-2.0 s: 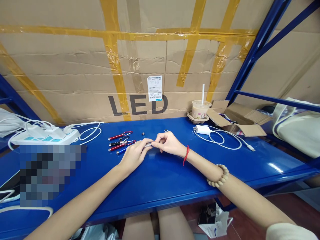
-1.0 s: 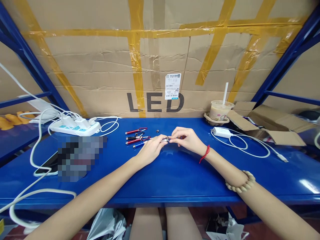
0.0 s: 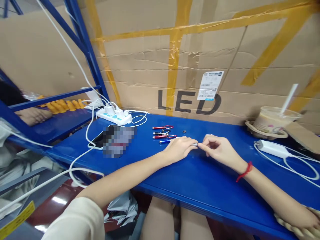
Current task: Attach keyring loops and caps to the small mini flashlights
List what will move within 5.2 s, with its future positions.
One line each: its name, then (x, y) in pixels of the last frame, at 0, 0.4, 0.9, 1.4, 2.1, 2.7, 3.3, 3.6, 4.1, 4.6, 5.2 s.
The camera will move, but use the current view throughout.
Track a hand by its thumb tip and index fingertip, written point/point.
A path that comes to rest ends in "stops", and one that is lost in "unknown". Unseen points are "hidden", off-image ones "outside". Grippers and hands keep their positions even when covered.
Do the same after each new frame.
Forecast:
small metal flashlight cap: (197, 144) (195, 143) (194, 139) (197, 140) (197, 145) (196, 143) (197, 139) (198, 139) (199, 139) (197, 136) (198, 143)
small metal keyring loop: hidden hidden (196, 138) (198, 139) (199, 144) hidden hidden hidden hidden (199, 136) (199, 143)
left hand: (196, 146)/(197, 145) (196, 145)/(198, 141) (194, 141)/(196, 140) (195, 141)/(197, 142) (194, 146)/(197, 146) (195, 145)/(197, 144) (196, 142)/(197, 139) (197, 141)/(198, 139) (198, 142)/(203, 138) (193, 139)/(197, 138) (195, 145)/(197, 146)
right hand: (197, 145)/(204, 151) (197, 144)/(202, 149) (198, 142)/(197, 138) (200, 142)/(198, 140) (200, 146)/(201, 149) (198, 143)/(204, 149) (200, 139)/(201, 140) (203, 138)/(202, 140) (202, 140)/(203, 142) (203, 139)/(201, 137) (200, 145)/(202, 147)

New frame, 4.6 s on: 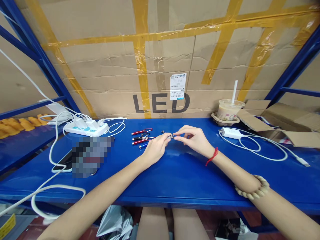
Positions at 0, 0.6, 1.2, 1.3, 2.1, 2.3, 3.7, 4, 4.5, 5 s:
small metal flashlight cap: (171, 136) (172, 143) (171, 142) (171, 142) (171, 138) (170, 139) stops
small metal keyring loop: (173, 135) (174, 142) hidden hidden hidden hidden hidden hidden hidden hidden
left hand: (168, 139)/(172, 137) (170, 144)/(173, 145) (171, 145)/(171, 145) (171, 144)/(171, 145) (171, 140)/(170, 138) (171, 141)/(171, 139) (173, 143)/(170, 140) stops
right hand: (175, 138)/(174, 136) (173, 143)/(176, 145) (172, 142)/(178, 145) (171, 142)/(178, 145) (174, 135)/(175, 136) (174, 136)/(175, 137) (175, 139)/(175, 140) stops

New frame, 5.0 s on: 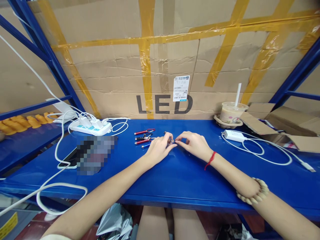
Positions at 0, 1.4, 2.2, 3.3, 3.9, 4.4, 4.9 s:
right hand: (177, 141)/(177, 142) (177, 143)/(176, 144) (176, 145)/(175, 145) (177, 147)/(175, 146) stops

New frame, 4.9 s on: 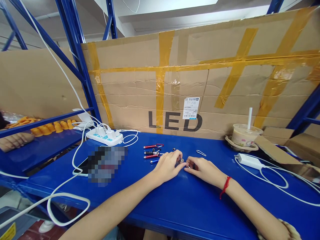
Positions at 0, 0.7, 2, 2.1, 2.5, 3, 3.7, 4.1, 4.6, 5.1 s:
small metal flashlight cap: (181, 161) (181, 161) (181, 158) (181, 157) (181, 154) (185, 159) (183, 157) (185, 160) stops
small metal keyring loop: hidden hidden (185, 155) (186, 155) (186, 155) (188, 160) (185, 157) (186, 160) stops
left hand: (186, 163)/(181, 160) (186, 163)/(181, 161) (185, 160)/(182, 161) (185, 160)/(182, 161) (181, 156)/(183, 156) (184, 161)/(186, 160) (182, 159)/(185, 156) (183, 161)/(186, 163) (184, 165)/(185, 165) (184, 164)/(184, 163)
right hand: (186, 167)/(188, 168) (185, 166)/(187, 168) (188, 156)/(186, 157) (188, 156)/(186, 157) (187, 154)/(187, 155) (187, 161)/(189, 161) (186, 160)/(186, 157) (187, 160)/(187, 162) (185, 162)/(190, 167) (185, 163)/(188, 164)

